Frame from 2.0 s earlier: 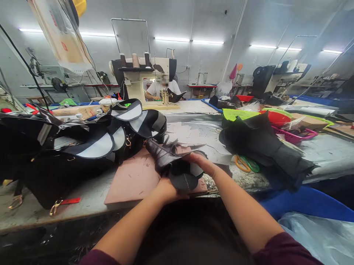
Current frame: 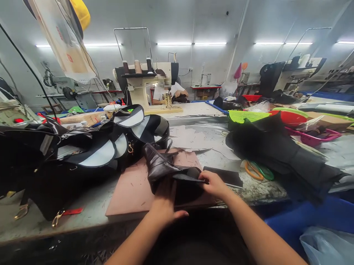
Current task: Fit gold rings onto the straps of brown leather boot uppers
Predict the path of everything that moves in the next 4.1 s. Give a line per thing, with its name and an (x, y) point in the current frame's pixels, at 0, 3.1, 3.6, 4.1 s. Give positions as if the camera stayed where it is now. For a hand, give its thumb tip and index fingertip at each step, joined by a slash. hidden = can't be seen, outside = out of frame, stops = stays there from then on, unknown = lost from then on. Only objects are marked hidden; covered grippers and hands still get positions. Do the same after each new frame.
left hand: (185, 215)/(174, 182) (180, 184)/(180, 175) unknown

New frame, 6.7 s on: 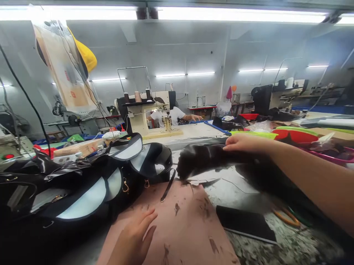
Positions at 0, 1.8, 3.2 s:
dark brown leather boot upper: (206, 160) (213, 157) (213, 157)
dark brown leather boot upper: (127, 149) (127, 149) (149, 231)
white heel stiffener sheet: hidden outside (250, 254)
left hand: (153, 225)/(158, 215) outside outside/(176, 223)
right hand: (224, 149)/(231, 152) outside (242, 247)/(243, 248)

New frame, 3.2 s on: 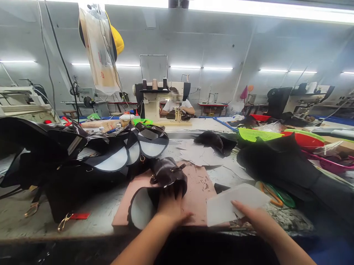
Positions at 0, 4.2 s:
dark brown leather boot upper: (159, 188) (222, 182)
white heel stiffener sheet: (235, 204) (211, 194)
left hand: (191, 211)/(180, 186) (202, 205)/(201, 203)
right hand: (230, 199)/(231, 202) (214, 195)/(216, 200)

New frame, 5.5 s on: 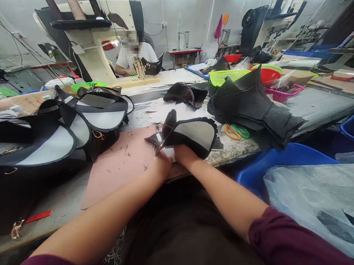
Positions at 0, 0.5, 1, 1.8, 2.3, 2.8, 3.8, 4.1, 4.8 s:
dark brown leather boot upper: (183, 134) (185, 139) (174, 140) (140, 143) (151, 172) (139, 185) (148, 195) (144, 200) (146, 199)
left hand: (166, 162)/(168, 162) (173, 169)/(169, 163) unknown
right hand: (168, 152)/(168, 150) (185, 172)/(178, 161) (173, 152)/(163, 141) (165, 159)/(164, 136) (186, 141)/(182, 137) (188, 124)/(188, 120) (158, 213)/(156, 209) (162, 206)/(166, 201) (148, 215)/(141, 230)

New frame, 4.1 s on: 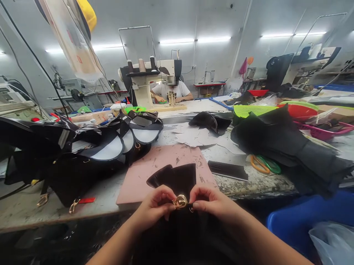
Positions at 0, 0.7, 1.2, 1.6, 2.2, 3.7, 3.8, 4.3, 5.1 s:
dark brown leather boot upper: (177, 197) (180, 195) (180, 194) (183, 190) (184, 190) (184, 191) (183, 191) (182, 190) (183, 194)
left hand: (177, 206)/(175, 201) (183, 210)/(189, 207) (179, 202)/(188, 196) (188, 194)/(187, 190) (192, 202)/(192, 196) (185, 203)/(187, 198) (186, 202)/(185, 196) (186, 196)/(179, 190) (180, 196)/(183, 193)
right hand: (191, 205)/(193, 204) (185, 202)/(180, 211) (206, 187)/(199, 184) (204, 203)/(203, 207) (199, 201)/(194, 201) (192, 185)/(189, 177) (191, 185)/(187, 177) (191, 203)/(185, 192) (195, 197)/(189, 194)

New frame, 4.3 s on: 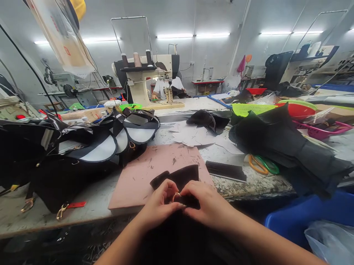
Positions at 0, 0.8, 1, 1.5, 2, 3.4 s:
dark brown leather boot upper: (178, 196) (179, 200) (180, 200) (183, 200) (184, 203) (186, 204)
left hand: (183, 204)/(175, 196) (176, 202)/(180, 199) (176, 199)/(182, 194) (181, 204)/(182, 203) (185, 212)/(186, 208) (183, 226)/(190, 221)
right hand: (188, 210)/(181, 199) (192, 203)/(186, 201) (190, 199)/(185, 199) (198, 192)/(190, 188) (195, 198)/(189, 197) (194, 210)/(189, 207)

